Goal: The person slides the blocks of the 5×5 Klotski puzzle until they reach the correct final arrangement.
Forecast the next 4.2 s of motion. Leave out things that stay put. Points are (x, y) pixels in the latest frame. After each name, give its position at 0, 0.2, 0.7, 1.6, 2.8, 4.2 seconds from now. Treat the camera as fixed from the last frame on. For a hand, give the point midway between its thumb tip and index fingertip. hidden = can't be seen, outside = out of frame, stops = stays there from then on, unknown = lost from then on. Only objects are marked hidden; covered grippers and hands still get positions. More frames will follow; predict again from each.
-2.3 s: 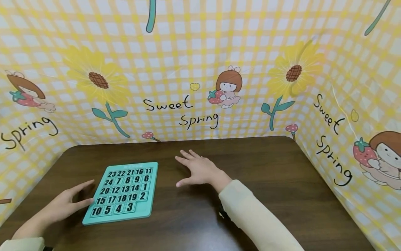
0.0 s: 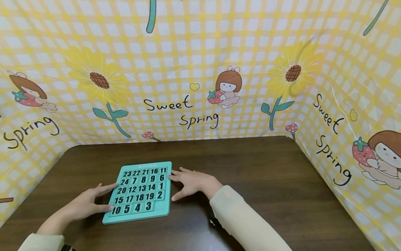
teal number puzzle board: (139, 192) (145, 191) (158, 191) (183, 192) (212, 193) (215, 191)
number 3 tile: (148, 206) (148, 206) (148, 206) (148, 206) (148, 206) (226, 206)
left hand: (113, 194) (117, 194) (131, 194) (155, 194) (182, 197) (185, 195)

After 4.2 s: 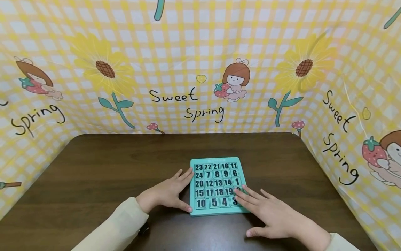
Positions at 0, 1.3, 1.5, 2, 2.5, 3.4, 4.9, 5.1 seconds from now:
right hand: (232, 213) (236, 218) (231, 219) (225, 220) (231, 219) (213, 219) (204, 220) unknown

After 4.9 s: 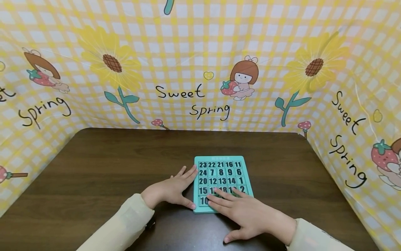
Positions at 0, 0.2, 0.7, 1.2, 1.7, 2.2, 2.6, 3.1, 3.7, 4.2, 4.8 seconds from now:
number 10 tile: (204, 202) (206, 201) (211, 201) stops
number 15 tile: (203, 191) (203, 191) (203, 191) (203, 191) (203, 191) (203, 197) (203, 201) stops
number 20 tile: (203, 181) (203, 181) (203, 181) (203, 181) (203, 181) (203, 181) (203, 181) hidden hidden (202, 191) (203, 191)

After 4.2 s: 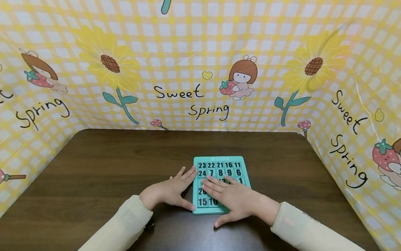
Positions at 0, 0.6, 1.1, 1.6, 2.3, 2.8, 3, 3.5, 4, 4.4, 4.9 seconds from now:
number 24 tile: (202, 174) hidden hidden hidden (202, 182) stops
number 23 tile: (202, 165) (202, 165) (202, 165) (202, 165) (202, 169) (202, 172) stops

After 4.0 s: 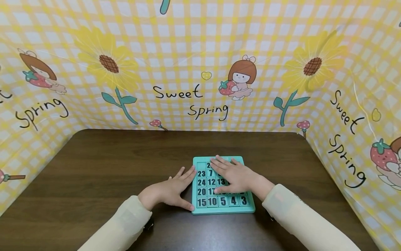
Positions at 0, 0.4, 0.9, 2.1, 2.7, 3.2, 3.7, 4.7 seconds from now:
number 16 tile: (228, 165) (228, 165) (228, 165) (228, 165) (228, 165) (228, 165) (227, 165) (219, 165)

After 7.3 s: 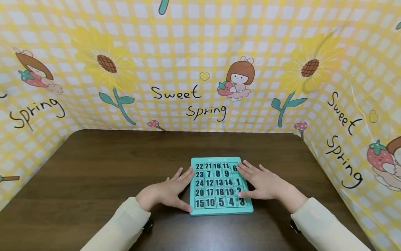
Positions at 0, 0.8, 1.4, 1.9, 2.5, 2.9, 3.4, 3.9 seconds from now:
number 1 tile: (238, 182) (238, 182) (238, 181) (238, 180) (235, 173) stops
number 2 tile: (239, 192) (239, 192) (239, 192) (239, 192) (239, 192) (239, 192) (239, 187) (238, 182)

